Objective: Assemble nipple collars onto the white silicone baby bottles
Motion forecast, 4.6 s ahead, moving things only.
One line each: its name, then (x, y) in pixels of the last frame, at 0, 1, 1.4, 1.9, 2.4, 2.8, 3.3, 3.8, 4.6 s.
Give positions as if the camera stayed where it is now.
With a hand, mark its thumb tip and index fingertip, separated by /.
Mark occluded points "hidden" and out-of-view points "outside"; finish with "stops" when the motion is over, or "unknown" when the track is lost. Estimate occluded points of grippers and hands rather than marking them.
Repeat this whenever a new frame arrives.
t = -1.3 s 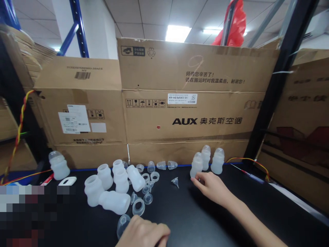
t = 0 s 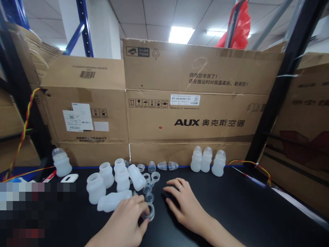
translucent collar ring: (148, 211) (164, 190) (159, 201) (158, 208) (155, 196) (158, 200) (158, 209) (159, 212) (159, 208)
clear silicone nipple: (150, 197) (170, 175) (162, 200) (159, 208) (154, 196) (158, 201) (158, 211) (159, 214) (159, 211)
left hand: (143, 218)/(147, 222) (153, 196)/(162, 195) (151, 210)/(159, 203) (156, 216)/(160, 200) (152, 192)/(156, 189) (154, 192)/(160, 195) (159, 204)/(163, 201) (162, 205)/(163, 204) (163, 205)/(165, 201)
right hand: (170, 201)/(163, 192) (170, 174)/(173, 174) (163, 208)/(163, 189) (164, 213)/(158, 194) (168, 220)/(157, 186) (161, 202)/(161, 193) (157, 205)/(156, 206) (158, 202)/(159, 208) (157, 199)/(158, 204)

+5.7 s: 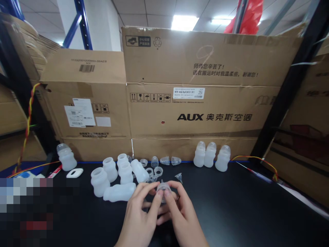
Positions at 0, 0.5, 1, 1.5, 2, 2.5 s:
translucent collar ring: (163, 191) (163, 197) (163, 196) (163, 196) (164, 197) (170, 196)
clear silicone nipple: (163, 193) (163, 195) (163, 196) (163, 196) (167, 196) (170, 196)
left hand: (163, 191)/(163, 184) (163, 195)/(165, 196) (161, 192)/(162, 200) (161, 196)/(165, 194) (166, 193)/(167, 200) (167, 202)/(172, 188)
right hand: (165, 190)/(164, 188) (164, 192)/(164, 203) (162, 193)/(161, 200) (164, 194)/(161, 197) (165, 189)/(166, 200) (165, 189)/(171, 195)

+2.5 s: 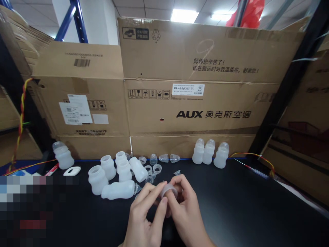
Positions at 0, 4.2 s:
white silicone bottle body: (124, 171) (152, 213)
left hand: (166, 200)/(171, 185) (161, 212)/(158, 193)
right hand: (164, 187)/(170, 192) (174, 212)/(168, 186)

